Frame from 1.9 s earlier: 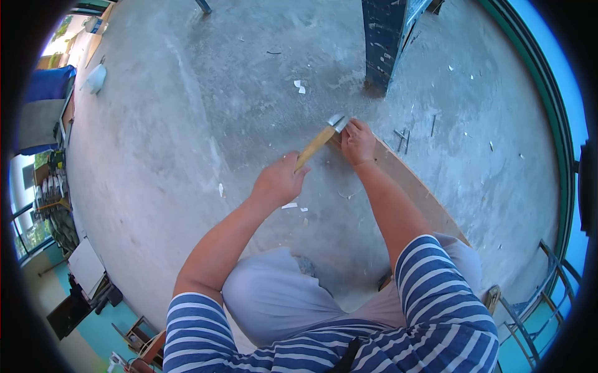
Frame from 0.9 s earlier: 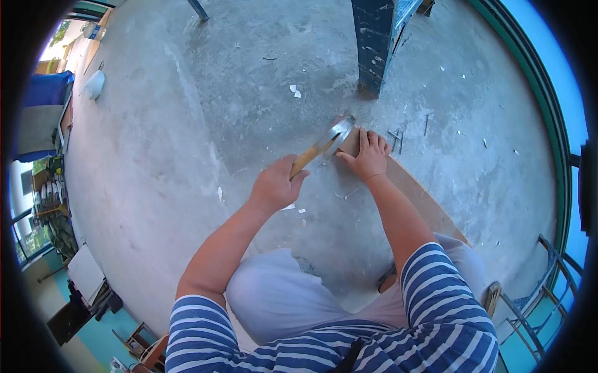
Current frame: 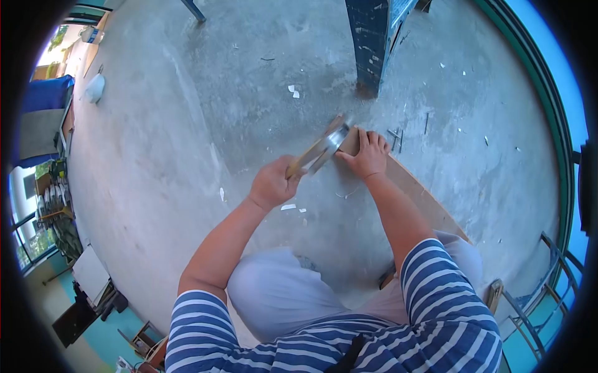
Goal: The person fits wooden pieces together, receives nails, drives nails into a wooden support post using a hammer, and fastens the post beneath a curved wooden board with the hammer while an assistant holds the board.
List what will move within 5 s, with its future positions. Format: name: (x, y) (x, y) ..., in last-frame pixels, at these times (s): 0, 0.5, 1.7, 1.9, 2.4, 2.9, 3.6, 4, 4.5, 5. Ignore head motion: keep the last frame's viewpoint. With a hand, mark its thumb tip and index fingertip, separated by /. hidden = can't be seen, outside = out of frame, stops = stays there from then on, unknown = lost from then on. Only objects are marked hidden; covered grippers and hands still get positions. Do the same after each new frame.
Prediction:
claw hammer with wooden handle: (310, 155) (310, 150) (311, 148) (308, 151) (273, 150) (238, 210) (256, 119) (122, 279) outside (115, 344)
layered wooden support post: (411, 188) (413, 189) (414, 190) (413, 189) (408, 184) (491, 225) hidden hidden hidden hidden
left hand: (305, 170)/(295, 158) (305, 169)/(294, 160) (306, 167)/(293, 156) (301, 173)/(289, 164) (278, 178)/(267, 170) (247, 234)/(240, 228) (271, 180)/(246, 146) (148, 314)/(144, 291) outside (123, 353)/(128, 358)
right hand: (341, 155)/(363, 129) (341, 151)/(363, 127) (341, 154)/(363, 129) (341, 158)/(363, 133) (345, 167)/(363, 131) (459, 179)/(518, 83) unknown

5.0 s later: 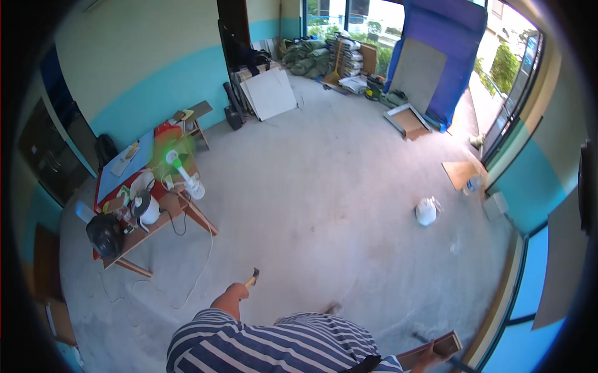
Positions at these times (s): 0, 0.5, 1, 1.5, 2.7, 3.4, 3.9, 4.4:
claw hammer with wooden handle: (250, 282) (284, 210) (311, 121) (302, 110) (387, 127) (402, 44) (425, 82) outside
layered wooden support post: (416, 357) (439, 197) (408, 111) (362, 65) (324, 64) (316, 112) (292, 225) outside
left hand: (247, 297)/(242, 298) (282, 220)/(278, 221) (311, 126)/(309, 130) (306, 112)/(304, 114) (381, 123)/(384, 128) (386, 44)/(387, 46) (400, 70)/(398, 78) outside
right hand: (438, 340)/(454, 350) (458, 175)/(476, 183) (417, 98)/(430, 100) (362, 57)/(373, 54) (319, 61)/(308, 55) (311, 111)/(293, 107) (287, 232)/(250, 239) outside

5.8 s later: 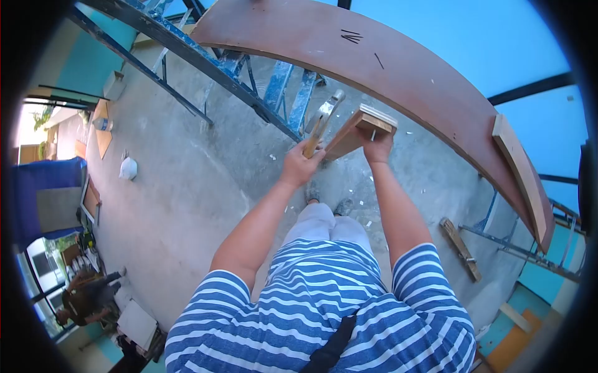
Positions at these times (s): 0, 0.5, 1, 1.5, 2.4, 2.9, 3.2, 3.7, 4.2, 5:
claw hammer with wooden handle: (316, 135) (310, 134) (356, 113) (346, 106) (342, 103) (348, 97) (341, 104) (333, 105) (343, 135) (357, 151)
layered wooden support post: (349, 138) (360, 130) (373, 125) (372, 126) (375, 122) (374, 130) (373, 134) (369, 142) (370, 141) (374, 143)
left hand: (322, 154)/(318, 144) (317, 150)/(313, 143) (361, 132)/(358, 123) (366, 126)/(361, 116) (368, 122)/(359, 120) (382, 102)/(383, 98) (390, 59)/(388, 55) (348, 121)/(344, 113) (353, 146)/(348, 142) (366, 163)/(358, 154)
right hand: (355, 129)/(380, 121) (372, 129)/(384, 118) (377, 134)/(379, 122) (408, 85)/(408, 81) (394, 127)/(394, 94) (396, 136)/(407, 106) (376, 132)/(387, 111) (373, 125)/(381, 111) (377, 122)/(385, 108) (380, 123)/(387, 108)

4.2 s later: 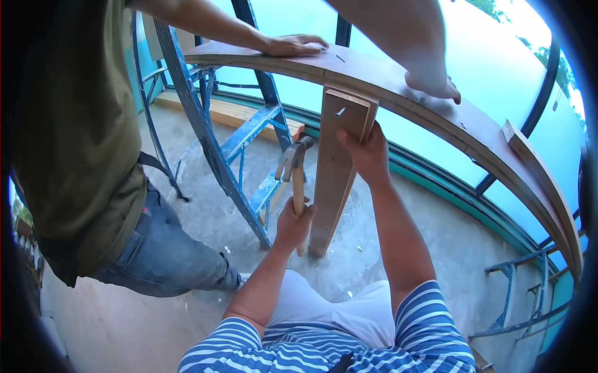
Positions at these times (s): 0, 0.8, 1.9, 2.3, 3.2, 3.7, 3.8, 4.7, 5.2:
claw hammer with wooden handle: (298, 186) (309, 184) (318, 166) (306, 184) (315, 179) (325, 162) (282, 239) (300, 181) (327, 157)
layered wooden support post: (335, 177) (336, 174) (341, 169) (342, 163) (340, 163) (344, 168) (334, 158) (334, 159) (342, 168)
left hand: (313, 206)/(305, 201) (324, 207)/(311, 195) (325, 189)/(320, 190) (317, 200)/(317, 196) (331, 197)/(323, 196) (335, 184)/(328, 190) (327, 199)/(323, 201) (313, 191)/(315, 188) (331, 193)/(321, 191)
right hand: (340, 133)/(355, 124) (344, 124)/(355, 116) (344, 126)/(356, 108) (345, 126)/(357, 107) (343, 124)/(357, 110) (343, 126)/(358, 110) (342, 121)/(358, 107) (342, 123)/(358, 111) (340, 128)/(359, 116)

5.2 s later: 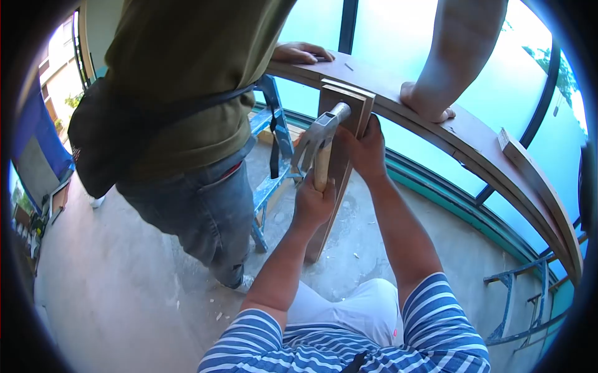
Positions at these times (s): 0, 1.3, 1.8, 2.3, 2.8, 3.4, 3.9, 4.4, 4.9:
claw hammer with wooden handle: (321, 160) (284, 185) (283, 243) (278, 308) (371, 336) (385, 370) outside outside hidden
layered wooden support post: (338, 173) (328, 169) (323, 170) (324, 188) stops
pale wooden plank: (547, 191) (547, 191) (547, 191) (547, 191) (563, 209) hidden hidden hidden hidden
left hand: (323, 195)/(314, 193) (316, 172)/(306, 166) (303, 254)/(295, 252) (264, 330)/(256, 319) (361, 369)/(342, 352) outside outside outside unknown
right hand: (335, 134)/(354, 123) (335, 127)/(354, 123) (334, 134)/(352, 126) (473, 201)/(474, 188) (566, 212)/(565, 171) unknown

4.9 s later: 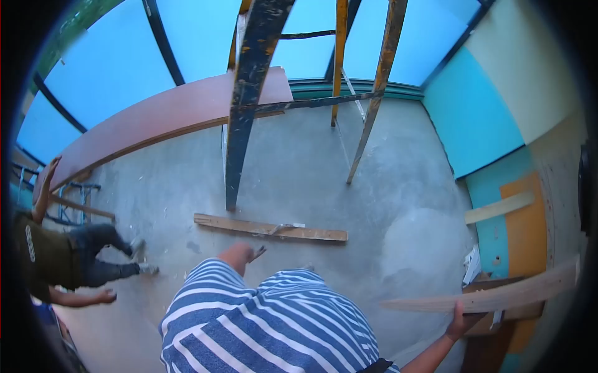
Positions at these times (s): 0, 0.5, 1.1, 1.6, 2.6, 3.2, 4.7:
claw hammer with wooden handle: (256, 254) (346, 209) (385, 174) (383, 120) hidden (313, 47) (355, 35)
pale wooden plank: (486, 299) (508, 179) (440, 53) outside (181, 36) (146, 82) (147, 93)
left hand: (254, 256)/(253, 253) (346, 220)/(341, 219) (388, 177)/(383, 181) (391, 121)/(390, 125) (334, 65)/(334, 67) (311, 50)/(312, 50) (359, 31)/(363, 39)
right hand: (460, 304)/(488, 298) (493, 190)/(511, 180) (438, 60)/(435, 50) (362, 9)/(348, 1) (213, 30)/(193, 28) (171, 70)/(150, 70) (169, 84)/(152, 79)

